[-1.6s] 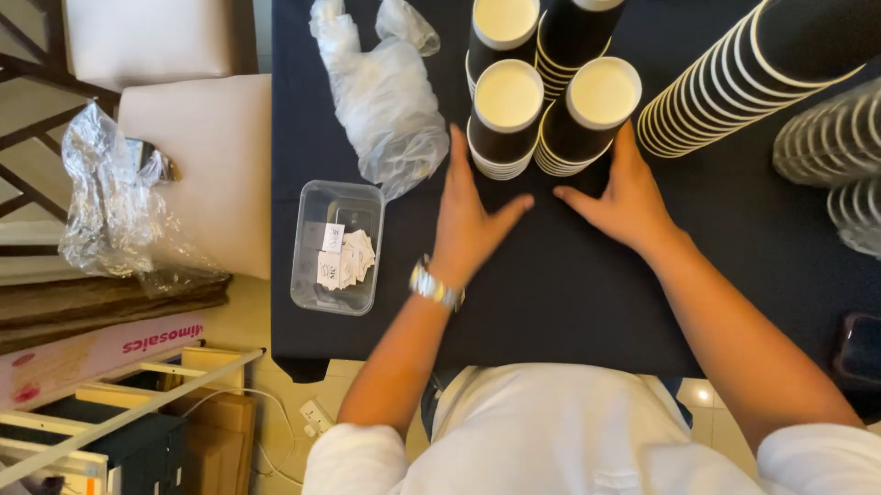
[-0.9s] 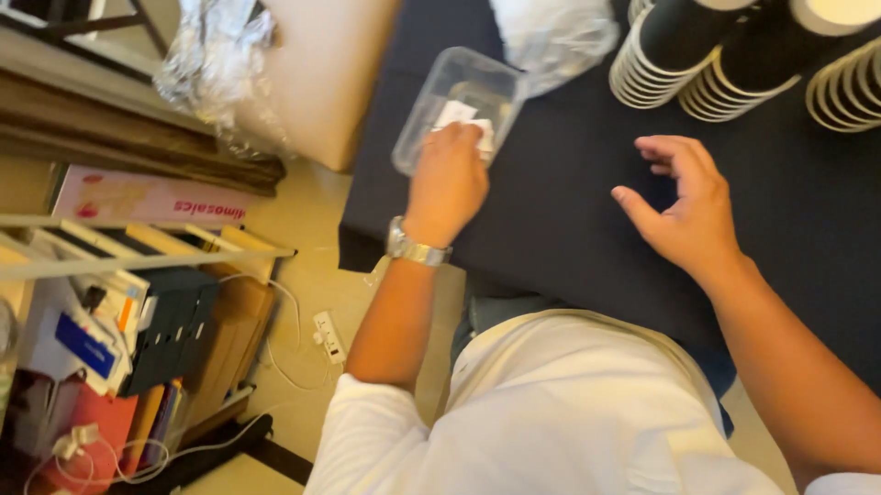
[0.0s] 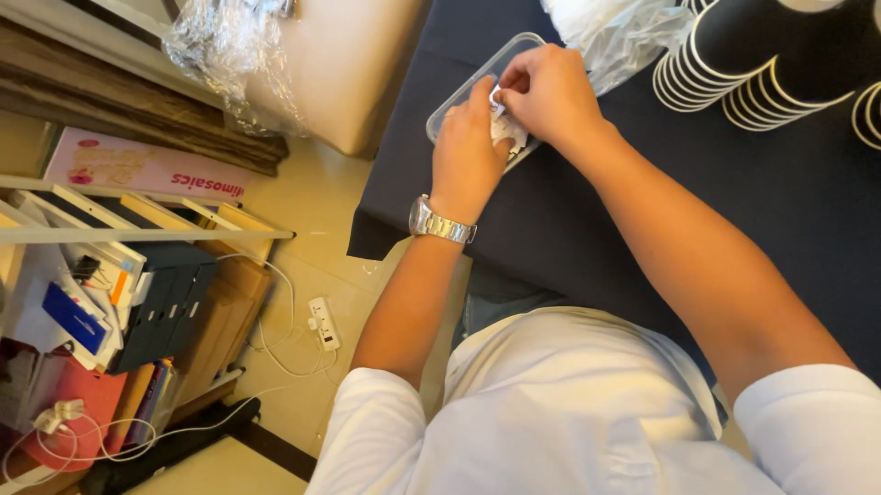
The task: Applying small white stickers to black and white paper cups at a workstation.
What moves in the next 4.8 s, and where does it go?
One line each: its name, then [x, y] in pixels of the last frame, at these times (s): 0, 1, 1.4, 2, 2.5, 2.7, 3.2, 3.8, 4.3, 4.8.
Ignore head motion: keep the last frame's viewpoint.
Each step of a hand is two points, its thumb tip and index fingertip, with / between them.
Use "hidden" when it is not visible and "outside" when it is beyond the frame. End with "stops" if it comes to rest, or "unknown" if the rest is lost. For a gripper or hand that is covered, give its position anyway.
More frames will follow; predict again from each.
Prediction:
white MC logo sticker: [496, 96] [731, 154] [720, 168] [762, 151] [755, 153] stops
left hand: [506, 144]/[491, 83] [741, 156]/[744, 139] [736, 161]/[732, 134] [741, 169]/[761, 149] [739, 169]/[753, 155] stops
right hand: [501, 94]/[501, 94] [748, 159]/[761, 145] [715, 172]/[735, 161] [740, 160]/[755, 161] [743, 164]/[744, 170] [741, 166]/[743, 170] stops

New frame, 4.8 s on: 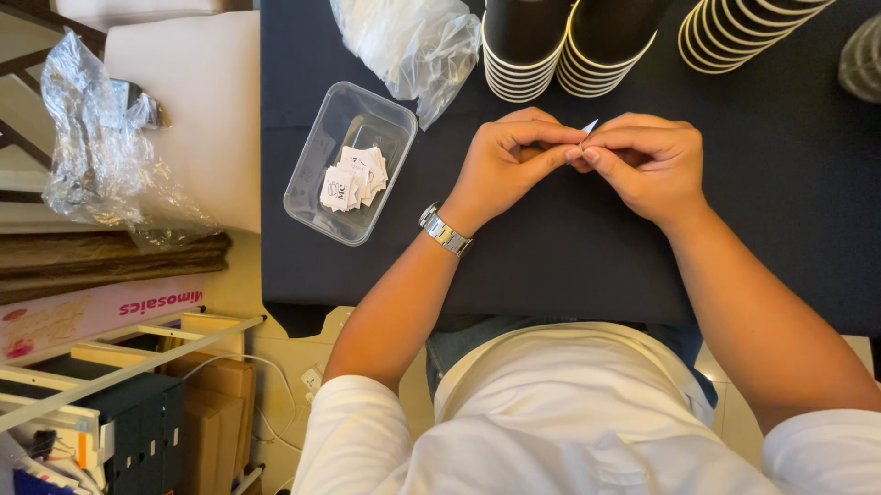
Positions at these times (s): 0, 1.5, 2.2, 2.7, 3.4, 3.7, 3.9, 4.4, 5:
left hand: [575, 151]/[579, 131] [575, 150]/[580, 133] [577, 152]/[580, 133] [576, 153]/[580, 134] [585, 157]/[587, 133] [567, 148]/[570, 122] [566, 141]/[569, 120] [560, 134]/[567, 94] [578, 153]/[571, 120]
right hand: [580, 147]/[582, 151] [580, 147]/[581, 152] [578, 148]/[579, 153] [579, 149]/[582, 156] [581, 148]/[588, 152] [603, 137]/[603, 149] [579, 151]/[593, 141] [586, 134]/[592, 134] [591, 131]/[581, 117]

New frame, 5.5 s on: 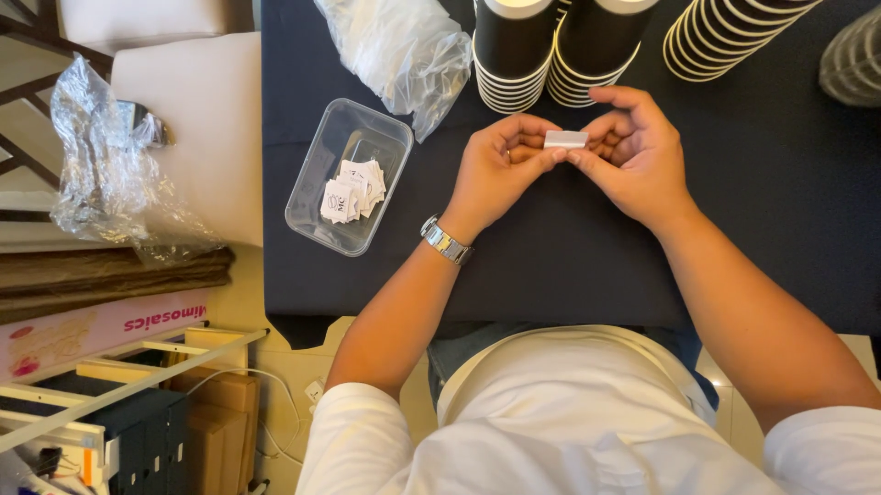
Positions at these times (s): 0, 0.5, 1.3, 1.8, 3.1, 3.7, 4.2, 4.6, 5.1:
black paper cup with white rim: [604, 30] [604, 30] [604, 30] hidden [657, 175] [533, 163] [547, 150] [559, 139] [552, 138]
short stack of black paper cups: [585, 76] [585, 76] [585, 76] [585, 76] [609, 99] [622, 91] stops
white MC logo sticker: [566, 140] [568, 138] [585, 169] hidden [779, 109] [612, 214] [608, 203] [575, 212] [561, 181]
left hand: [564, 152]/[560, 136] [567, 160]/[563, 136] [572, 162]/[573, 131] [557, 137]/[556, 120] [624, 244]/[579, 136] [487, 148]/[564, 129] [526, 157]/[535, 99] [491, 123]/[529, 104] [518, 134]/[554, 108]
right hand: [567, 155]/[592, 96] [571, 154]/[591, 102] [590, 166]/[572, 135] unknown

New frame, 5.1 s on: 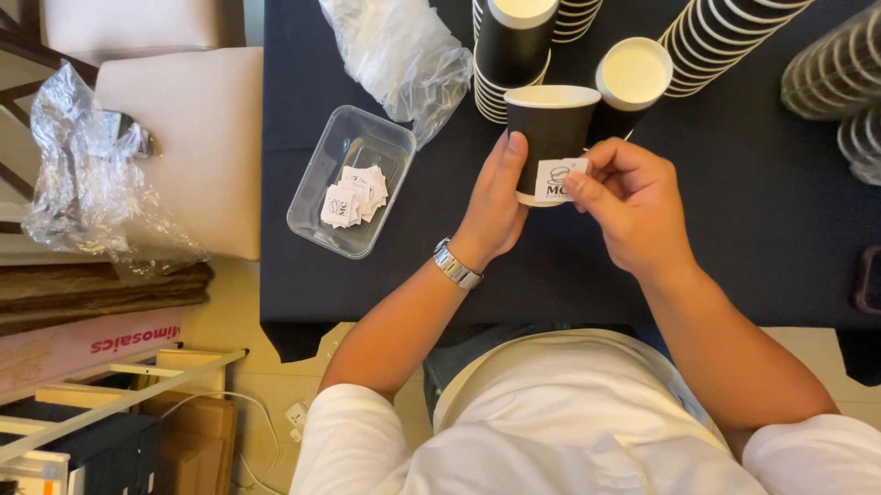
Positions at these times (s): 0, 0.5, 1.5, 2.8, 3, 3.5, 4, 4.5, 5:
black paper cup with white rim: [549, 143] [549, 145] [542, 143] [547, 146] [564, 160] [554, 160] [546, 155] [587, 152] [603, 168]
white MC logo sticker: [560, 180] [558, 169] [549, 165] [545, 165] [560, 183] [548, 184] [552, 192] [588, 192] hidden
left hand: [520, 137]/[551, 115] [522, 139]/[551, 118] [536, 149]/[544, 130] [518, 143]/[556, 135] [539, 157]/[561, 138] [523, 156]/[554, 122] [520, 180]/[543, 124] [567, 201]/[552, 116] [594, 183]/[579, 147]
right hand: [565, 178]/[575, 185] [564, 163]/[575, 173] [569, 168]/[568, 169] [593, 175]/[626, 162] [564, 164]/[610, 139] [546, 206]/[578, 146] [605, 169]/[579, 132] [612, 176]/[615, 130] [586, 204]/[608, 121]

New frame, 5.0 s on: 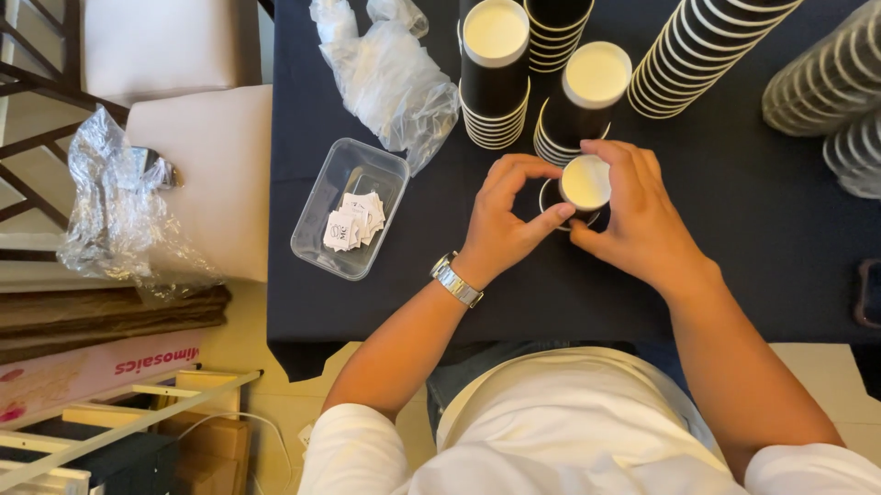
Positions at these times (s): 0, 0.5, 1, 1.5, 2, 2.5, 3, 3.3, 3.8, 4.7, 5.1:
black paper cup with white rim: [580, 193] [578, 185] [575, 182] [575, 184] [572, 182] [569, 185] [576, 181] [576, 146] [584, 107] stops
short stack of black paper cups: [582, 102] [582, 102] [582, 102] [582, 102] [582, 102] [582, 102] [574, 100] [643, 65] [592, 194] [495, 155] [495, 155]
black paper cup with white rim: [589, 91] [589, 91] [589, 91] [589, 91] [589, 91] [589, 91] [580, 88] [658, 57] [601, 188] [586, 192] [585, 191]
left hand: [574, 207]/[558, 174] [591, 283]/[608, 261] [586, 288]/[596, 250] [503, 289]/[516, 257] [654, 384]/[683, 311] [638, 363]/[664, 307] [592, 192]/[546, 126] [592, 175]/[548, 120] [569, 233]/[571, 148] [464, 212]/[442, 181] [372, 219]/[366, 196]
right hand: [572, 226]/[586, 149] [577, 218]/[588, 147] [575, 215]/[587, 142] [577, 214]/[588, 143] [576, 214]/[585, 143] [574, 219]/[585, 145] [572, 104]/[623, 24] [615, 68]/[699, 3] [561, 203]/[618, 141] [568, 206]/[603, 145] [509, 246]/[526, 227]

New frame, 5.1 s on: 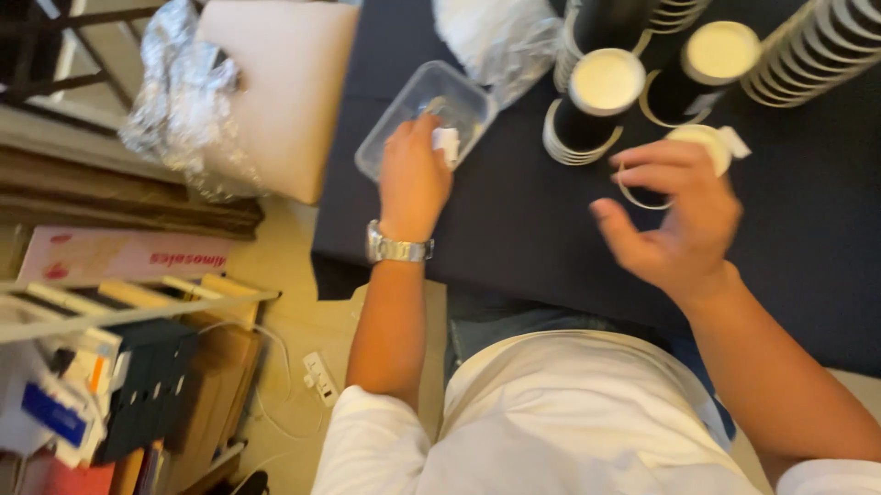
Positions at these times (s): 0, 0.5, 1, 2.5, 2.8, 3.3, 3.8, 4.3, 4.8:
white MC logo sticker: hidden [430, 133] [441, 127] [687, 205] [683, 207] [676, 208] [673, 208] stops
left hand: [438, 152]/[439, 127] [432, 150]/[418, 122] [442, 148]/[424, 112] [679, 231]/[686, 222] [677, 239]/[683, 228] [672, 239]/[679, 230] [670, 240]/[675, 231] stops
right hand: [596, 195]/[621, 178] [446, 142]/[436, 125] [457, 102]/[454, 104] [687, 220]/[691, 218] [683, 228]/[690, 226] [677, 231]/[686, 229] [676, 234]/[684, 229] stops

